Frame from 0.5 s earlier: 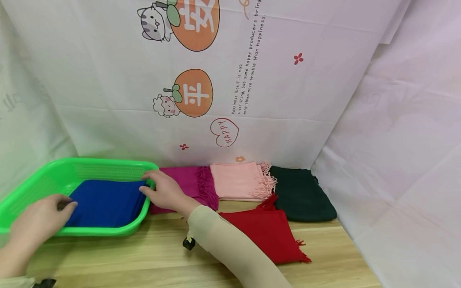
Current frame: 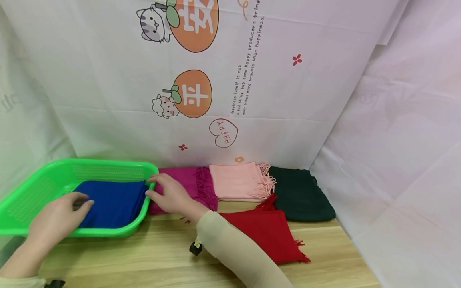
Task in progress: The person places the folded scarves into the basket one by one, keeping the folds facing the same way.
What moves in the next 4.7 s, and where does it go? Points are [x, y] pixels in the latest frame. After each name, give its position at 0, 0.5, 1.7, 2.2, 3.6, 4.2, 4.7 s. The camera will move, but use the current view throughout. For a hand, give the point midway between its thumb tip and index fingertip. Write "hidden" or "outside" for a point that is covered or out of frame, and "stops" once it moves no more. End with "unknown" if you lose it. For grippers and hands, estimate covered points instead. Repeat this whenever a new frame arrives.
left hand: [94, 201] [109, 200] [138, 202] [146, 201] [172, 200] [190, 205] [205, 209]
right hand: [152, 186] [158, 188] [188, 188] [195, 185] [230, 191] [246, 197] [259, 203]

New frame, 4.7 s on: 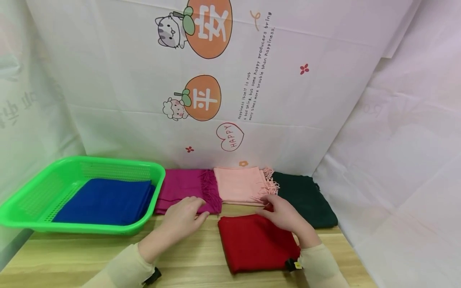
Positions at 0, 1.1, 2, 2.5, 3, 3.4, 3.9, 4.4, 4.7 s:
left hand: [211, 210] [223, 225] [232, 246] [237, 253] [239, 262] [240, 266] [241, 269] [236, 264] [232, 261]
right hand: [263, 206] [266, 214] [264, 220] [263, 221] [264, 222] [264, 223] [264, 223] [263, 223] [260, 224]

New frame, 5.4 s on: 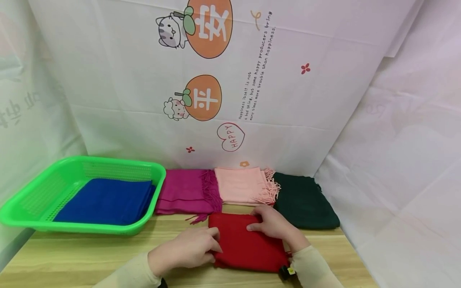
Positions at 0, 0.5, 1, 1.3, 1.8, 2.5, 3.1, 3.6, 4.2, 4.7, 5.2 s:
folded red scarf: [249, 242] [248, 241] [248, 241] [247, 242] [247, 242] [247, 242] [247, 242] [247, 242] [246, 239] [241, 234] [236, 232]
left hand: [223, 259] [225, 249] [225, 245] [224, 252] [224, 252] [222, 251] [221, 248] [223, 247] [222, 242] [216, 235] [211, 232]
right hand: [253, 224] [258, 220] [261, 221] [263, 223] [264, 227] [260, 227] [261, 226] [261, 225] [261, 222] [260, 219] [257, 216]

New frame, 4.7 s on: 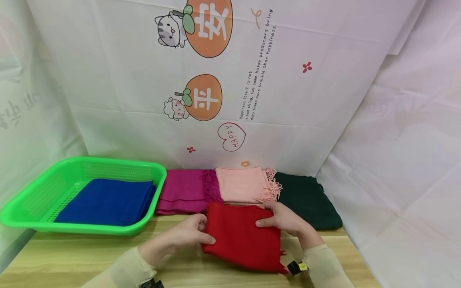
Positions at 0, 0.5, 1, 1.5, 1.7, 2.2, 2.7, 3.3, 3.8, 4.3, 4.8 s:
folded red scarf: [242, 235] [237, 233] [230, 232] [222, 225] [218, 222] [207, 213] [192, 205] [179, 196] [166, 191] [155, 188] [146, 187]
left hand: [217, 236] [212, 233] [204, 230] [197, 222] [193, 219] [180, 208] [167, 203] [152, 192] [140, 186] [129, 182] [119, 180]
right hand: [261, 220] [258, 217] [251, 215] [247, 210] [244, 207] [234, 198] [220, 189] [205, 180] [193, 176] [183, 172] [175, 170]

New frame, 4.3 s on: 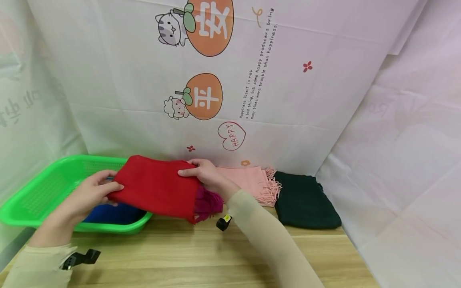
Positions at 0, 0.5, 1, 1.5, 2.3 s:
folded red scarf: [155, 187] [146, 186] [135, 184] [124, 185] [107, 188]
left hand: [129, 181] [119, 179] [111, 178] [97, 179] [78, 183]
right hand: [183, 171] [175, 169] [166, 168] [156, 168] [141, 172]

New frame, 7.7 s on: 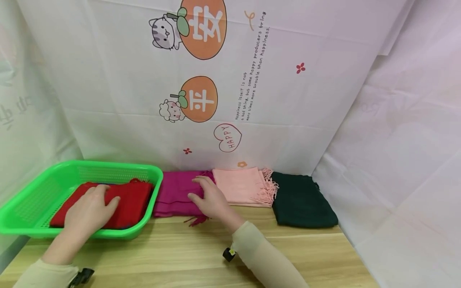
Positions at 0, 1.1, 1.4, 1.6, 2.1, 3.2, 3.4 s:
left hand: [117, 195] [178, 200] [193, 206] [203, 209] [219, 210] [242, 215] [246, 216]
right hand: [195, 187] [234, 185] [245, 185] [253, 184] [271, 185] [298, 188] [301, 189]

